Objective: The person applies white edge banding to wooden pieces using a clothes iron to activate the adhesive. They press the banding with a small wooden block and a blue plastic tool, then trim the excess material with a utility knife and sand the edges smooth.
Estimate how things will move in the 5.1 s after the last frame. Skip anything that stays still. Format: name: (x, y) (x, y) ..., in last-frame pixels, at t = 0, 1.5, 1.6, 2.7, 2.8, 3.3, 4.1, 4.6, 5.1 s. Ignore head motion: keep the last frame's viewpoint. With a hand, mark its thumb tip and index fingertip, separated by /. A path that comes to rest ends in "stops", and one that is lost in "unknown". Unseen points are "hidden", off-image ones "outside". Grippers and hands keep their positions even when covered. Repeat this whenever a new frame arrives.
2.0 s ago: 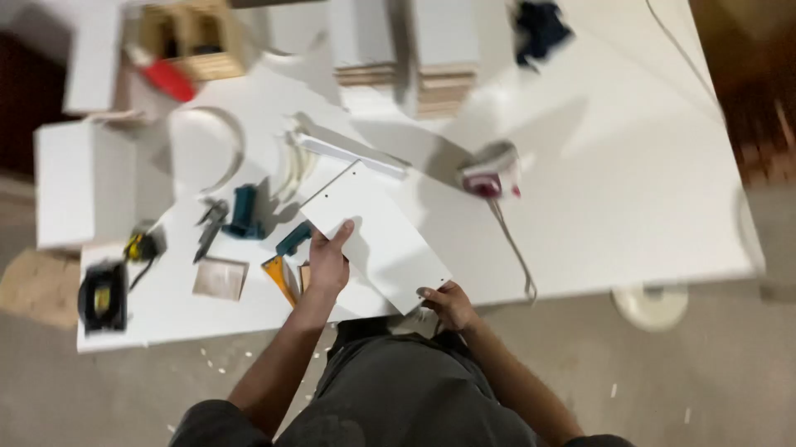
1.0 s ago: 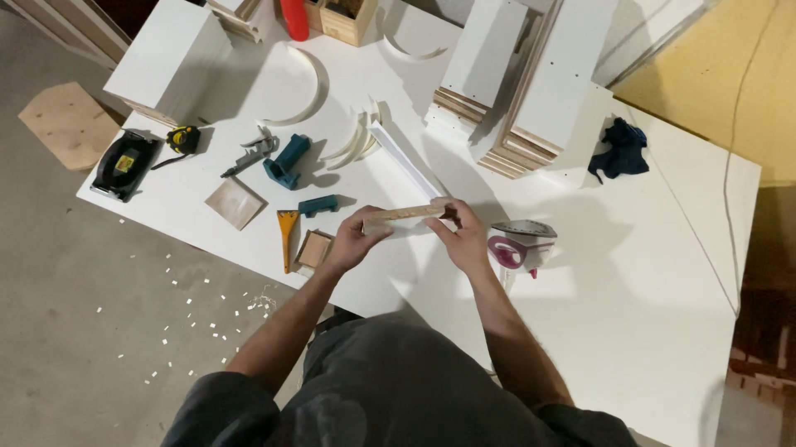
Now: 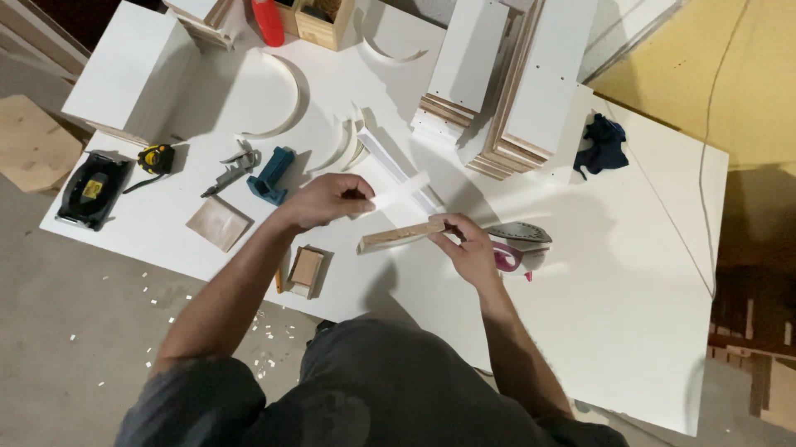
white laminated board: (400, 240) (409, 249) (408, 248) (399, 237) (397, 238) (401, 243) (402, 245) (410, 251) (415, 253)
short white edge banding strip: (396, 195) (410, 235) (410, 235) (399, 226) (396, 225) hidden hidden hidden hidden
long white paper strip: (396, 166) (396, 166) (396, 166) (411, 151) (387, 178) (380, 218) (391, 222) (400, 230) (332, 243)
left hand: (374, 204)/(374, 198) (372, 248)/(382, 242) (375, 248)/(381, 242) (391, 160)/(388, 155) (379, 168)/(380, 169) (366, 215)/(364, 209) (384, 230)/(384, 230) (390, 238)/(394, 240) (408, 250)/(408, 244)
right hand: (431, 234)/(439, 217) (440, 236)/(439, 233) (440, 236)/(440, 233) (437, 229)/(435, 223) (436, 228)/(435, 222) (435, 221)/(436, 217) (438, 225)/(457, 210) (439, 230)/(437, 227) (437, 232)/(437, 232)

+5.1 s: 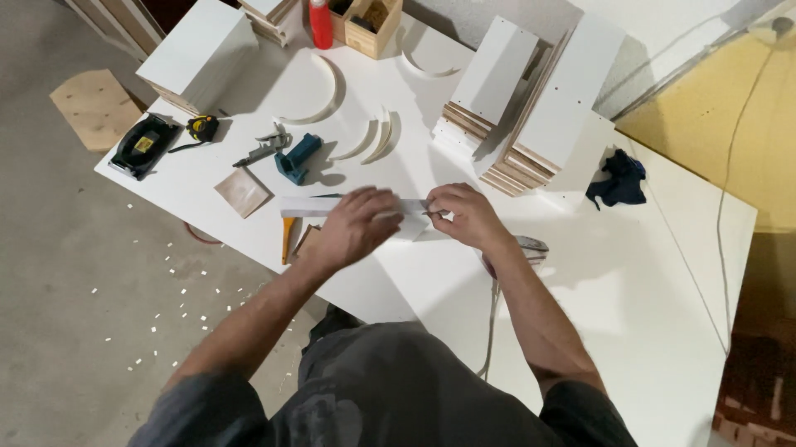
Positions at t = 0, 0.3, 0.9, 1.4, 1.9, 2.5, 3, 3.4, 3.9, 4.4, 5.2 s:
white laminated board: (408, 228) (390, 225) (400, 226) (401, 226) (403, 227) (402, 223) (391, 226) stops
long white paper strip: (333, 206) (357, 205) (362, 206) (367, 206) (367, 208) (355, 209) (340, 208) (319, 208) (319, 210) (352, 208) (349, 208)
purple and white clothes iron: (527, 253) (527, 253) (527, 253) (527, 253) (514, 222) (463, 205) (418, 199) (380, 196) (375, 198) (448, 202) (431, 198)
left hand: (401, 224)/(403, 218) (372, 241)/(344, 206) (390, 217)/(385, 201) (392, 216)/(387, 200) (393, 217)/(387, 201) (394, 220)/(389, 206) (396, 224)/(394, 203) (397, 222)/(391, 197) (400, 223)/(393, 198) (400, 223)/(395, 208) (400, 223)/(396, 206)
right hand: (431, 213)/(430, 212) (432, 212)/(431, 212) (435, 215)/(431, 206) (501, 290)/(522, 283) (521, 233)/(537, 238) (451, 198)/(481, 186) (405, 193)/(437, 180) (365, 194)/(396, 179) (362, 197)/(389, 180) (439, 197)/(471, 180) (420, 196)/(449, 180)

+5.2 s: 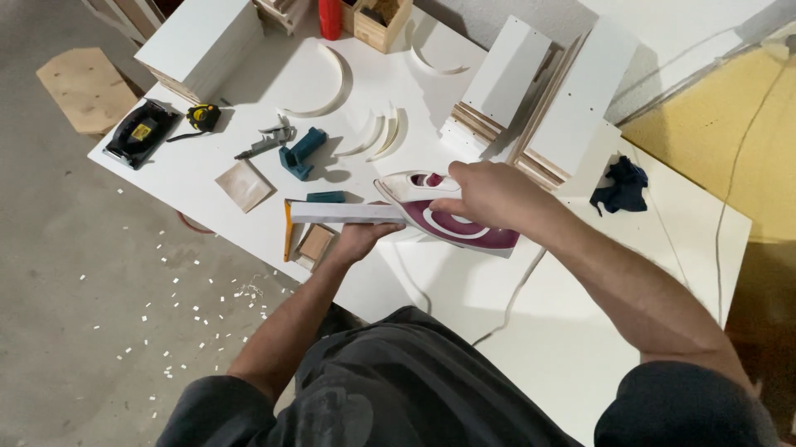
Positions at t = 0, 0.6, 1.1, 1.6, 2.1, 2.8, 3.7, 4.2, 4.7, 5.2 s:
white laminated board: (400, 232) hidden hidden (411, 233) hidden hidden (410, 230) (402, 241) (410, 260) (384, 275)
long white paper strip: (358, 214) (331, 212) (332, 212) (366, 215) (343, 214) (349, 212) (368, 214) (359, 223) (366, 235) (425, 163)
purple and white clothes iron: (445, 210) (392, 207) (398, 209) (475, 214) (418, 210) (426, 212) (525, 246) (515, 259) (517, 251) (517, 251)
left hand: (408, 229)/(403, 211) (403, 226)/(395, 197) (404, 225)/(397, 194) (404, 232)/(399, 215) (406, 224)/(400, 200) (405, 227)/(401, 199) (402, 233)/(397, 217) (394, 240)/(386, 224) (404, 258)/(396, 243) (370, 286)/(366, 264)
right hand: (435, 208)/(463, 191) (379, 203)/(404, 186) (381, 208)/(410, 187) (467, 210)/(497, 190) (400, 208)/(429, 190) (413, 209)/(440, 190) (515, 259)/(528, 259) (497, 276)/(518, 281) (431, 256)/(429, 237) (430, 199)/(453, 188)

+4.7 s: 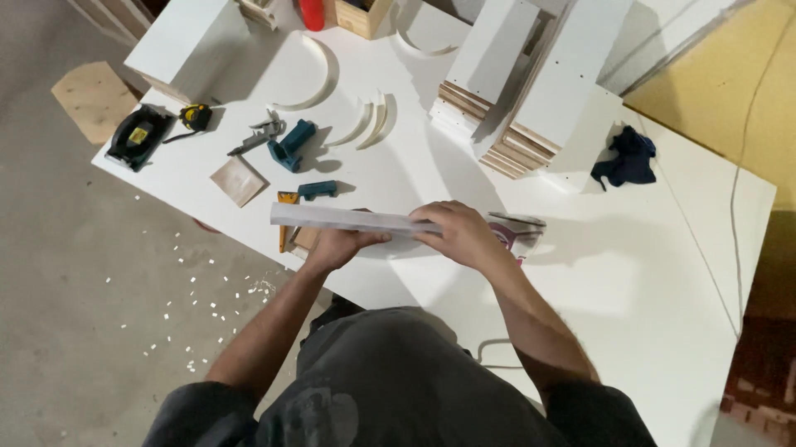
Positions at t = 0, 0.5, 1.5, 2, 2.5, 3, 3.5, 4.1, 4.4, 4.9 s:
white laminated board: (396, 242) (366, 258) (260, 274) (384, 233) (403, 237) (369, 236) (388, 236) (397, 234) (370, 236) (384, 236)
short white edge banding strip: hidden (365, 253) (261, 276) (384, 228) (403, 232) (368, 235) (385, 232) (394, 231) (368, 235) (382, 232)
long white paper strip: (356, 221) (419, 147) stops
small wooden block: (303, 238) (303, 238) (299, 228) (430, 158) (440, 222) (362, 221) (396, 233) (420, 226) (363, 227) (391, 231)
left hand: (388, 241)/(381, 227) (353, 269)/(348, 247) (253, 292)/(243, 274) (370, 245)/(365, 226) (388, 246)/(383, 230) stops
right hand: (413, 237)/(411, 218) (420, 182)/(445, 170) (317, 240)/(310, 222) (428, 173)/(437, 150) (436, 246)/(448, 216) (378, 245)/(370, 206) (409, 254)/(405, 216) (428, 245)/(426, 211) (379, 247)/(376, 212) (403, 250)/(400, 213)

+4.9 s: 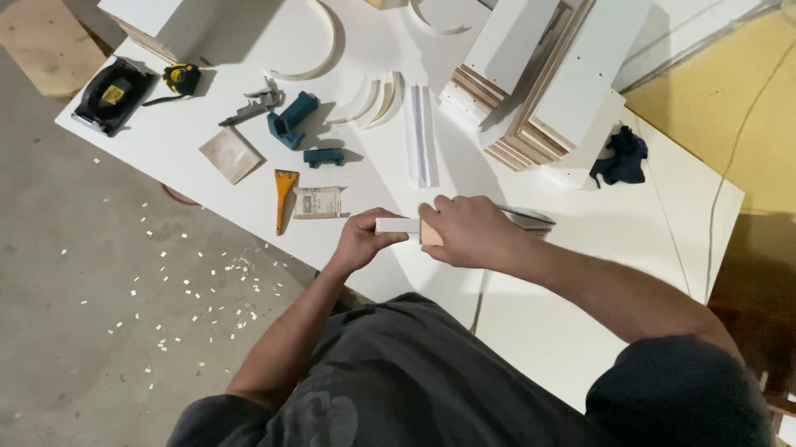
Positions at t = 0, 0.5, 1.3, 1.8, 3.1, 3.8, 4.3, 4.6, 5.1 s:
white laminated board: (404, 228) (419, 228) (414, 230) (377, 232) (374, 216) (375, 218) (367, 221) (368, 222) (362, 235)
short white edge banding strip: (402, 225) (419, 224) (412, 228) (377, 229) (374, 216) (375, 213) (367, 207) (368, 207) hidden
small wooden block: (430, 231) (475, 224) (450, 229) (430, 213) (378, 162) stops
large teal edge banding end cutter: (292, 119) (292, 119) (292, 119) (292, 119) (283, 124) (321, 111) (413, 171) (420, 177) (419, 205)
left hand: (407, 238)/(404, 223) (406, 237)/(403, 220) (407, 240)/(405, 223) (370, 244)/(364, 225) (291, 108)/(293, 117) (312, 124)/(310, 110) (401, 194)/(387, 178) (415, 198)/(390, 178) (401, 236)/(395, 200)
right hand: (428, 246)/(425, 208) (471, 242)/(469, 207) (446, 246)/(445, 208) (419, 237)/(424, 225) (383, 226)/(379, 207) (387, 227)/(389, 209) (385, 227)/(387, 215) (386, 227)/(385, 214) (387, 226)/(397, 209)

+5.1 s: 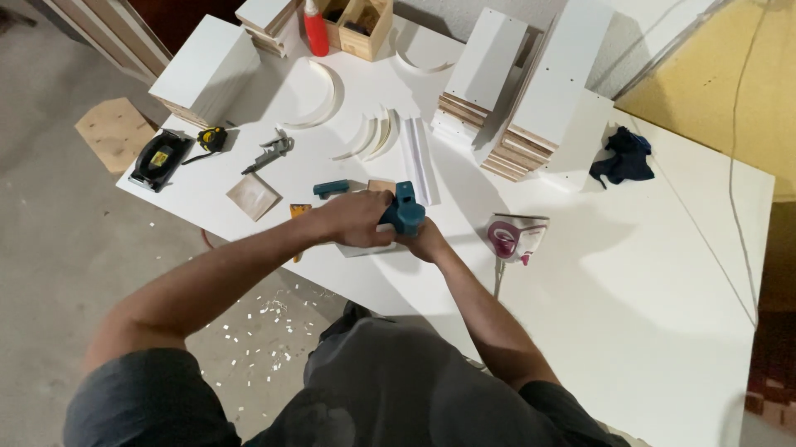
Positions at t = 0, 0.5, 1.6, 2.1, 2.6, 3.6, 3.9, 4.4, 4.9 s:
white laminated board: (366, 250) (376, 244) (386, 235) (382, 250) (356, 240) (358, 251) (348, 251) (321, 242) (351, 248)
short white edge banding strip: hidden hidden (384, 217) (390, 215) (354, 226) hidden hidden hidden hidden
large teal edge banding end cutter: (404, 210) (405, 206) (343, 248) (344, 260) (386, 230) (315, 230) stops
left hand: (392, 239)/(386, 210) (388, 229)/(384, 201) (382, 255)/(364, 237) (387, 274)/(373, 240) (353, 239)/(334, 200) (345, 238)/(343, 223) (348, 239)/(344, 226) (342, 248)/(339, 229) (326, 197)/(327, 219)
right hand: (386, 239)/(396, 224) (407, 231)/(429, 182) (385, 235)/(395, 226) (365, 270)/(371, 266) (413, 258)/(393, 237) (354, 244)/(358, 227) (348, 238)/(354, 217) (349, 240)/(359, 229) (354, 236)/(362, 233)

